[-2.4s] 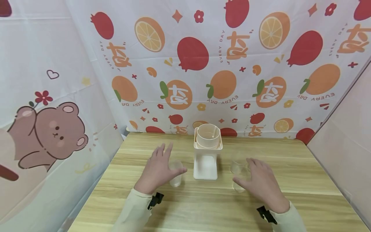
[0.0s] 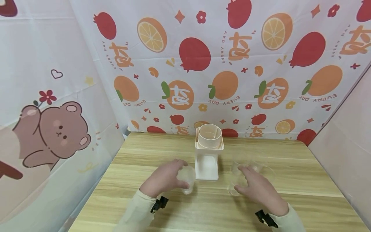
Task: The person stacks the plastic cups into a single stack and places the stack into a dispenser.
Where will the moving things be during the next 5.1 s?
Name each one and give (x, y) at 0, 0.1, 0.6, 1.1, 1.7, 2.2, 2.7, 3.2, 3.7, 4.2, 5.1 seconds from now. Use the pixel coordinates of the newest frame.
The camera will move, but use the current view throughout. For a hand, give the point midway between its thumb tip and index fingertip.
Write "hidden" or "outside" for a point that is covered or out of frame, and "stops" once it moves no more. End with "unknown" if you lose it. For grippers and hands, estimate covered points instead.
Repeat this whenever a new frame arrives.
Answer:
stack of translucent plastic cups: (187, 179) (190, 182) (196, 185) (199, 184) (201, 185) (202, 185) stops
clear plastic cup: (238, 182) (237, 183) (236, 183) (236, 182) (235, 183) (235, 182) (233, 184) (233, 184) (233, 185) (233, 185) (232, 175)
left hand: (179, 177) (182, 179) (187, 182) (189, 182) (191, 183) (192, 182) stops
right hand: (227, 179) (227, 179) (226, 180) (225, 179) (223, 180) (222, 180) (221, 180) (221, 181) (221, 182) (221, 182) (220, 172)

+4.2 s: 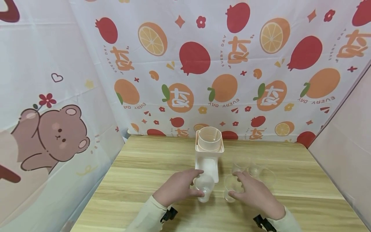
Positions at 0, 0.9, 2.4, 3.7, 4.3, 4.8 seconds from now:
clear plastic cup: (232, 188) (232, 177) (231, 167) (218, 173) (212, 177) (210, 177)
right hand: (220, 184) (219, 174) (219, 164) (211, 172) (204, 177) (203, 176)

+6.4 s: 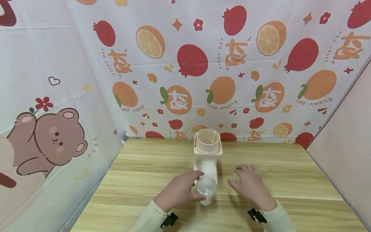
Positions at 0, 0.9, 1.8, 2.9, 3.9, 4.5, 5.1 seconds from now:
clear plastic cup: (239, 173) (234, 178) (232, 186) (230, 189) (229, 188) (228, 190) (229, 185)
right hand: (222, 177) (218, 179) (218, 180) (219, 184) (218, 185) (217, 186) (217, 182)

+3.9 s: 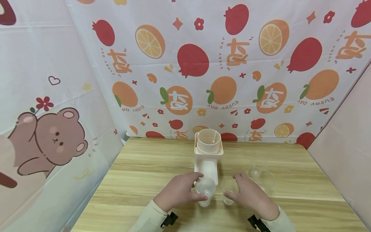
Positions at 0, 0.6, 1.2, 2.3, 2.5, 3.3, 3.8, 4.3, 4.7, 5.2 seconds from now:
clear plastic cup: (230, 190) (229, 192) (229, 187) (229, 179) (229, 178) (229, 177) (229, 174) (229, 172) (226, 174) (219, 178)
right hand: (219, 187) (218, 187) (217, 184) (215, 177) (215, 177) (216, 175) (217, 173) (217, 173) (215, 176) (211, 179)

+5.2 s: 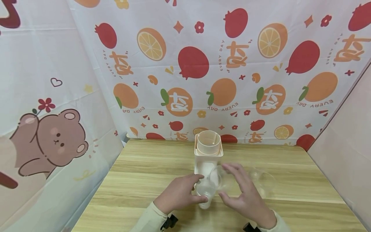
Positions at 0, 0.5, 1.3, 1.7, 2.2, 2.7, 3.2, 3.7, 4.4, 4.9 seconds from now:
clear plastic cup: (219, 178) (215, 182) (212, 182) (211, 181) (210, 182) (209, 183) (207, 185) (207, 187) hidden hidden
right hand: (210, 179) (208, 182) (203, 181) (203, 181) (202, 182) (202, 182) (201, 183) (201, 184) (208, 180) (233, 178)

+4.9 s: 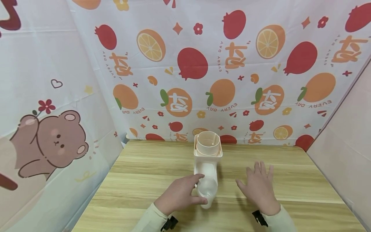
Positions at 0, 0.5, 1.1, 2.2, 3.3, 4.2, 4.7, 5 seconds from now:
clear plastic cup: (253, 173) (251, 175) (239, 181) (233, 183) (231, 188) stops
right hand: (233, 177) (231, 180) (218, 188) (222, 172) (217, 183) (216, 187) stops

